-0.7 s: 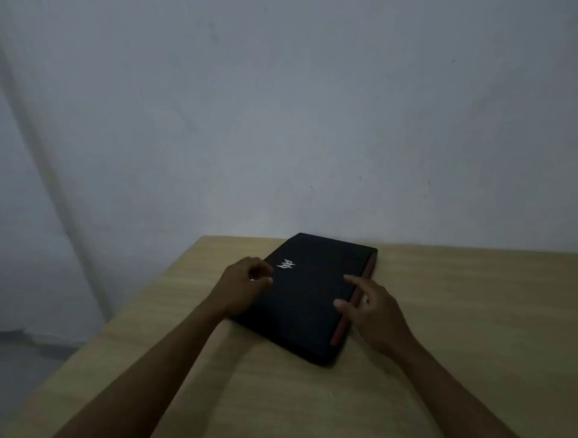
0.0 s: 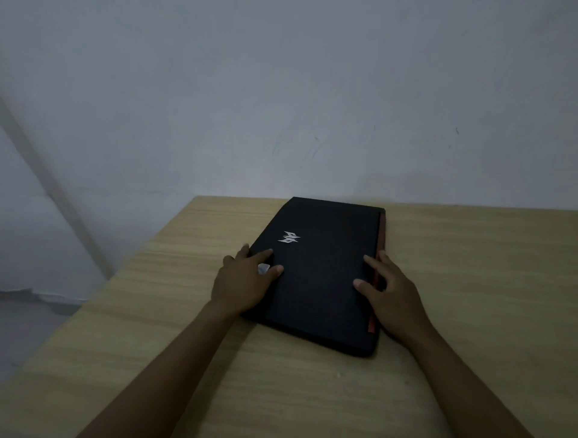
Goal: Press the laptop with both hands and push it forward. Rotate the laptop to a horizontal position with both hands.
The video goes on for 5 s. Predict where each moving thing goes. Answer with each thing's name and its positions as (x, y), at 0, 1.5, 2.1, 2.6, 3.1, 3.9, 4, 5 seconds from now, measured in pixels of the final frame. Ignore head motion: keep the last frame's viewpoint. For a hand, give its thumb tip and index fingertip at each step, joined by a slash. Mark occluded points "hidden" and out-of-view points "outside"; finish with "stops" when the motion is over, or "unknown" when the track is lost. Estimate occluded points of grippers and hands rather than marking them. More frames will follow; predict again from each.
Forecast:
black laptop with red trim: (321, 266) (332, 290) (330, 297) (331, 320) (337, 340) (335, 329) (336, 328) (352, 357)
left hand: (279, 266)/(269, 249) (324, 236)/(303, 217) (303, 244)/(275, 226) (281, 271)/(238, 255) (276, 291)/(224, 277) (358, 287)/(345, 252) (358, 287)/(342, 251) (360, 306)/(325, 271)
right hand: (356, 281)/(365, 256) (384, 322)/(403, 286) (400, 314)/(402, 285) (439, 292)/(440, 299) (455, 315)/(468, 306) (467, 316)/(466, 296) (466, 311)/(463, 292) (461, 300)/(457, 281)

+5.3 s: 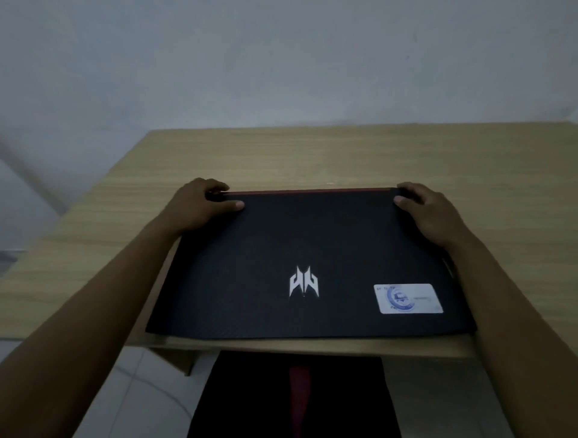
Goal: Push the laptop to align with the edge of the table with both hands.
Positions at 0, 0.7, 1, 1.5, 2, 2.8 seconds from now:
left hand: (242, 205)/(229, 191) (223, 204)/(219, 189) (225, 204)/(220, 190) (227, 208)/(219, 194) (227, 208)/(219, 194) (227, 202)/(219, 193)
right hand: (396, 197)/(397, 185) (399, 203)/(400, 192) (400, 203)/(402, 193) stops

